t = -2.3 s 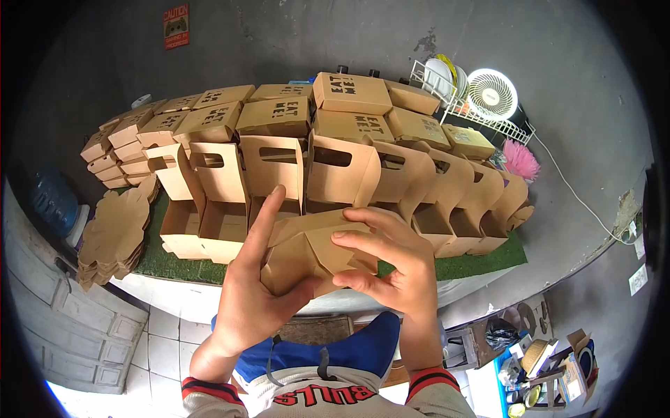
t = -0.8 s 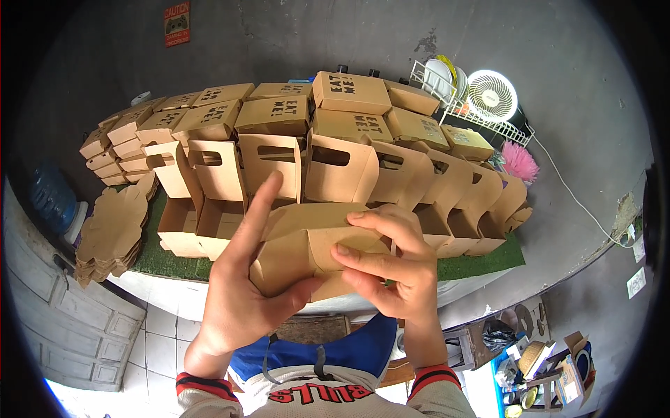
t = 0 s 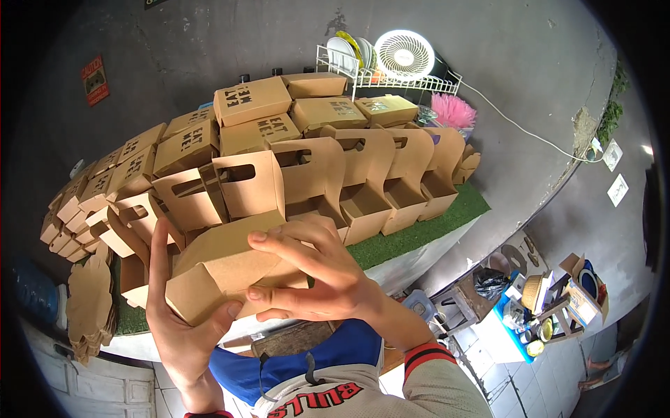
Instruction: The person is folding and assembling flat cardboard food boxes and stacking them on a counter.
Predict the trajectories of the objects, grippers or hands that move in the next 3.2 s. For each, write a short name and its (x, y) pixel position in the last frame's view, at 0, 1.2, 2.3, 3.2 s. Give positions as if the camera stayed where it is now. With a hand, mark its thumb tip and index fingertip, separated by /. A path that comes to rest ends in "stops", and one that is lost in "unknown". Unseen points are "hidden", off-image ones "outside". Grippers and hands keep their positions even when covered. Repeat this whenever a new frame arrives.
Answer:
small brown cardboard takeout box: (232, 270) (269, 252) (269, 273) (276, 276)
left hand: (239, 304)/(167, 224) (256, 297)/(233, 239) (263, 299)/(233, 247) (268, 298)/(249, 259)
right hand: (265, 321)/(255, 292) (276, 305)/(269, 270) (285, 317)/(297, 288) (280, 325)/(273, 284)

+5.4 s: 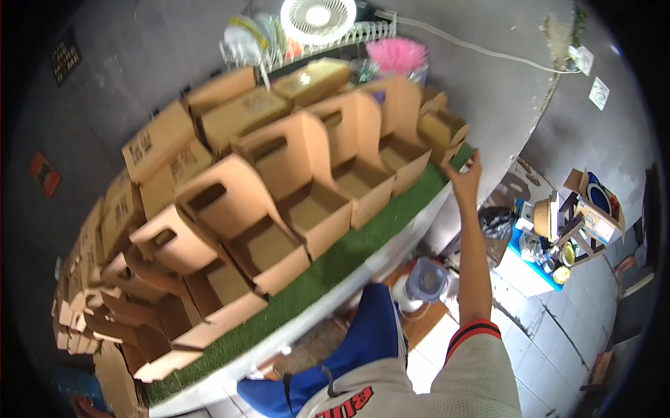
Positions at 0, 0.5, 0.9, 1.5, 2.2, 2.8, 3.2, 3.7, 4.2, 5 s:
small brown cardboard takeout box (folded from a flat blank): (115, 378) (115, 378) (114, 380) (95, 389) outside (108, 397) (137, 396) (155, 395) (170, 405) (160, 413)
left hand: (78, 396)/(72, 391) (139, 373)/(124, 367) (133, 375)/(132, 373) unknown
right hand: (445, 164)/(477, 152) (448, 266)/(452, 262) (439, 280)/(442, 274) (366, 311)/(372, 301) outside/(106, 401) outside outside (141, 389)/(110, 307) (160, 394)/(144, 351) (149, 390)/(104, 375)

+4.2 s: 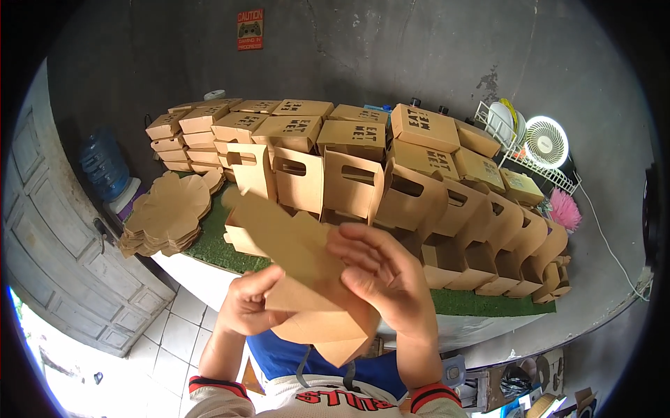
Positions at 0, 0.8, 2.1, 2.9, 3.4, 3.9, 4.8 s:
small brown cardboard takeout box (folded from a flat blank): (312, 280) (323, 276) (334, 283) (319, 262) (334, 256) stops
left hand: (295, 322)/(296, 276) (271, 349)/(309, 284) (327, 328)/(340, 293) (317, 281)/(325, 250) (318, 323)/(325, 267) (343, 334)/(338, 270) (334, 319)/(324, 264)
right hand: (349, 267)/(346, 230) (369, 256)/(350, 209) (362, 301)/(396, 240) (336, 329)/(340, 284) (370, 312)/(365, 309) (366, 293)/(374, 294) (333, 325)/(347, 294)

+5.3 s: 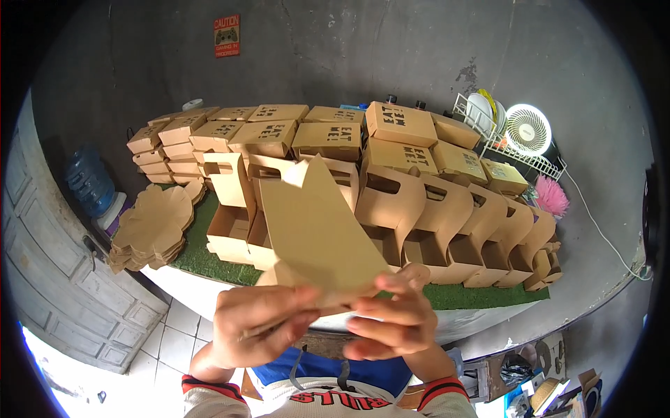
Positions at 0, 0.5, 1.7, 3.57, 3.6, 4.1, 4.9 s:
small brown cardboard takeout box (folded from a flat blank): (319, 240) (333, 277) (328, 270) (334, 279) (334, 279) (331, 278) (491, 266)
left hand: (312, 329)/(319, 301) (293, 316)/(312, 305) (292, 310)/(289, 249) (342, 316)/(321, 272) (341, 316)/(320, 272) (339, 316)/(314, 261) (401, 329)/(372, 238)
right hand: (341, 352)/(354, 313) (390, 272)/(382, 254) (346, 304)/(358, 301) (351, 292)/(357, 263) (351, 292)/(358, 263) (353, 306)/(354, 282) (504, 310)/(499, 267)

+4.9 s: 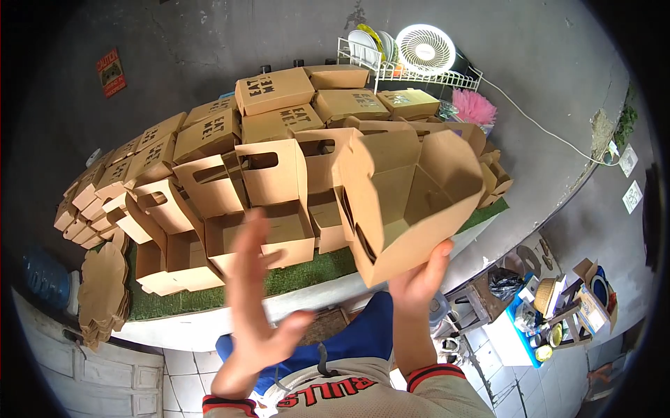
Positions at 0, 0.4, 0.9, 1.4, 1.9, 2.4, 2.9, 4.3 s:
small brown cardboard takeout box (folded from a flat blank): (410, 204) (380, 221) (422, 233) (449, 232) (518, 245) (540, 153) (509, 157) (494, 160)
left hand: (308, 318)/(242, 229) (356, 273)/(347, 234) (391, 273)/(372, 211) (433, 269)/(425, 224) (491, 267)/(505, 245) (495, 191)/(498, 176) (485, 192)/(488, 186) (487, 212)/(494, 199)
right hand: (443, 250)/(425, 200) (399, 274)/(424, 223) (426, 278)/(450, 223) (463, 262)/(477, 238) (504, 265)/(528, 260) (541, 171)/(562, 180) (514, 162)/(535, 166) (490, 159)/(511, 142)

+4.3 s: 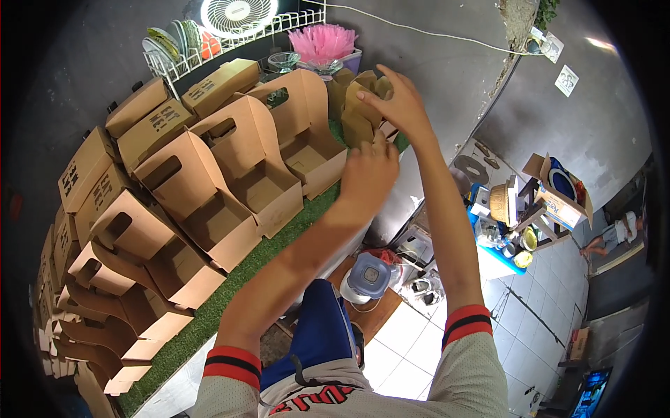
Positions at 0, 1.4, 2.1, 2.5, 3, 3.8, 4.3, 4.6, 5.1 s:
small brown cardboard takeout box: (364, 130) (370, 137) (380, 142) (371, 137) (353, 235) (248, 295) (258, 287) (255, 291) (252, 282)
small brown cardboard takeout box (folded from a flat blank): (366, 96) (366, 103) (392, 115) (382, 111) hidden hidden hidden hidden hidden
left hand: (378, 165)/(382, 145) (353, 238)/(356, 223) (399, 116)/(388, 96) (391, 126)/(378, 115) (355, 265)/(336, 239) (206, 338)/(211, 343) (229, 296)/(223, 276) (230, 287)/(224, 275) (256, 310)/(232, 282)
right hand: (359, 97)/(385, 64) (364, 93)/(383, 70) (374, 167)/(414, 139) (380, 166)/(383, 160) (406, 265)/(407, 242) (249, 299)/(265, 250) (252, 286)/(272, 244) (251, 284)/(270, 246) (251, 280)/(265, 268)

